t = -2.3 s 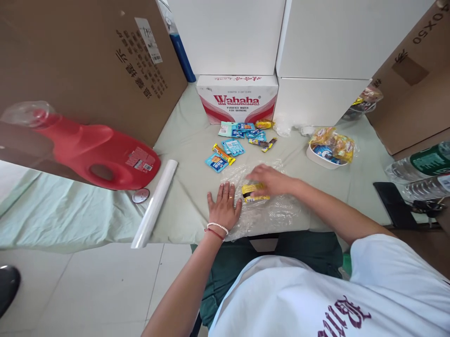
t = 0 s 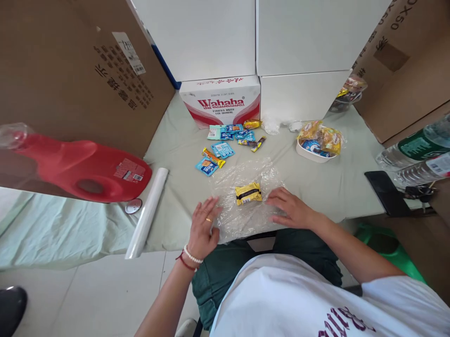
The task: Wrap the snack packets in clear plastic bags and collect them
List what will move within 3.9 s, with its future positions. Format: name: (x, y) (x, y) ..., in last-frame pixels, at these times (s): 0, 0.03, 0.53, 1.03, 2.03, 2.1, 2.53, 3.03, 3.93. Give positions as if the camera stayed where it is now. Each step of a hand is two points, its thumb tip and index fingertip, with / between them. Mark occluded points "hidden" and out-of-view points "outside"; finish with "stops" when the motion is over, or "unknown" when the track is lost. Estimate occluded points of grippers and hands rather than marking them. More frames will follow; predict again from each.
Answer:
yellow and black snack packets: (248, 194) (248, 194) (248, 194) (247, 193) (248, 191) (247, 190) (239, 189) (240, 190) hidden
clear plastic film sheet: (247, 200) (247, 200) (243, 188) (232, 189) (236, 188) (234, 189) (241, 189) stops
left hand: (217, 224)/(223, 205) (218, 229)/(226, 210) (216, 207)/(218, 208) (196, 195)/(195, 192) (245, 202)/(252, 193) (245, 202)/(251, 194) (234, 208)/(240, 204) (212, 185)/(206, 167) (226, 195)/(220, 196)
right hand: (270, 218)/(263, 205) (272, 222)/(266, 208) (274, 195)/(271, 198) (251, 183)/(247, 181) (244, 176)/(242, 177) (246, 184)/(241, 183) (246, 200)/(232, 199) (242, 201)/(231, 202) unknown

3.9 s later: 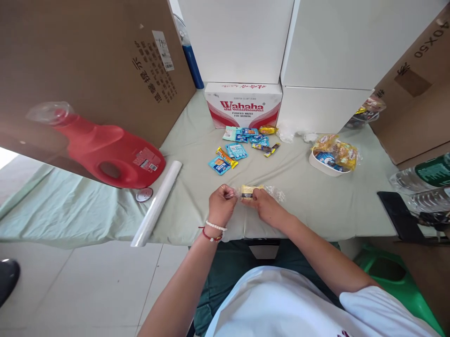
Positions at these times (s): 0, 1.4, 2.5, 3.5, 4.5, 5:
yellow and black snack packets: hidden hidden (343, 146) hidden (369, 119) (369, 119)
clear plastic film sheet: (256, 193) hidden (342, 146) hidden (369, 119) (369, 119)
white bowl of wrapped snacks: (332, 159) (332, 159) (332, 159) (339, 163) (360, 154) (360, 130)
left hand: (237, 196)/(232, 197) (255, 212)/(258, 197) (230, 221)/(232, 213) (229, 222)/(232, 214) (223, 213)/(223, 210) unknown

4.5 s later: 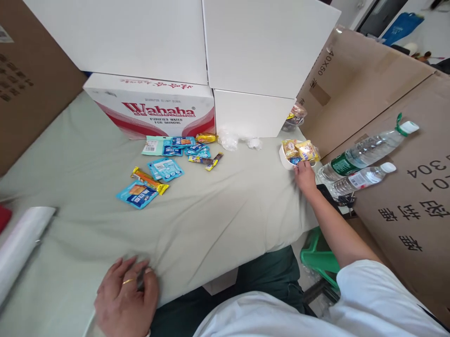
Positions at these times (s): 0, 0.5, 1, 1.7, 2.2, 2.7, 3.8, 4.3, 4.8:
white bowl of wrapped snacks: (297, 156) (294, 133) (292, 130) (294, 134) stops
clear plastic film sheet: (229, 141) (229, 141) (229, 141) (246, 135) (226, 234) (220, 239) (234, 248) (219, 240) (212, 247)
right hand: (296, 167)/(295, 166) (293, 140)/(292, 141) (291, 140)/(291, 138) (246, 134)/(248, 138) (228, 232)/(231, 236) (221, 238)/(224, 235) (250, 232)/(247, 223) (230, 253)/(224, 250) (247, 229)/(238, 228)

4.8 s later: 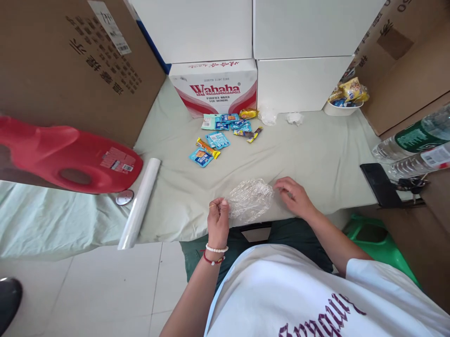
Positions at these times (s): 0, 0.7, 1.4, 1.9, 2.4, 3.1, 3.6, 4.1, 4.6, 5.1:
clear plastic film sheet: (250, 200) (252, 212) (239, 204) (246, 198) (254, 192) (253, 187) (252, 194) (253, 197) (250, 204) (252, 206)
left hand: (227, 200)/(225, 202) (238, 211)/(230, 214) (219, 213)/(203, 205) (247, 223)/(242, 212) (236, 212)/(240, 213) (245, 202)/(244, 198) (243, 192)/(249, 202) (242, 192)/(247, 193) (245, 182)/(247, 189) (239, 185)/(243, 191)
right hand: (280, 191)/(272, 189) (263, 206)/(258, 194) (290, 170)/(291, 172) (271, 181)/(271, 184) (280, 171)/(280, 176) (251, 183)/(257, 192) (257, 189)/(259, 195) (248, 196)/(253, 196) (249, 204)/(248, 204) (252, 187)/(255, 189)

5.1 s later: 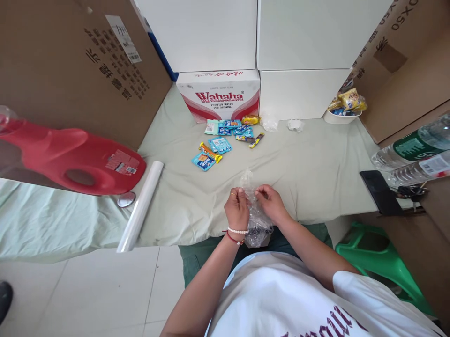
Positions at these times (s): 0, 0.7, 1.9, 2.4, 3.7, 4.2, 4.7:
clear plastic film sheet: (253, 210) (249, 184) (254, 194) (258, 197) (260, 196) (253, 192) (253, 192)
left hand: (241, 188)/(245, 195) (212, 176)/(207, 173) (239, 209)/(227, 178) (235, 216)/(227, 178) stops
right hand: (253, 191)/(257, 194) (271, 164)/(275, 165) (285, 202)/(277, 184) (295, 196)/(292, 194) (276, 179)/(280, 178) (250, 198)/(247, 198) (238, 248)/(226, 238)

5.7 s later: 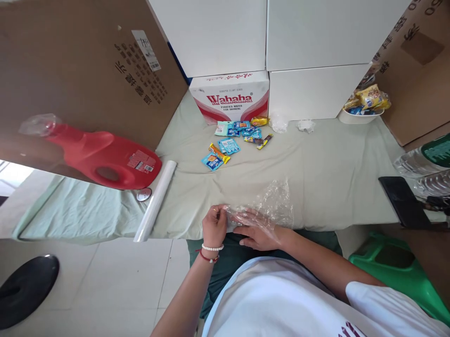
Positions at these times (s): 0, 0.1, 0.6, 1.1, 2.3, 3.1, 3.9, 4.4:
golden orange snack packet: (259, 121) (259, 121) (259, 121) (259, 121) (258, 122) (255, 184) (254, 197) (258, 198)
left hand: (225, 207)/(228, 210) (221, 205)/(224, 209) (239, 199)/(244, 196) (242, 190)/(245, 182) (242, 197)/(239, 180) (247, 198)/(241, 182) (241, 201)/(238, 185) (241, 203)/(237, 187)
right hand: (240, 244)/(232, 232) (240, 242)/(232, 228) (239, 238)/(231, 225) (242, 243)/(233, 236) (268, 121)/(264, 117) (260, 192)/(254, 178) (257, 208)/(251, 191) (298, 214)/(289, 205)

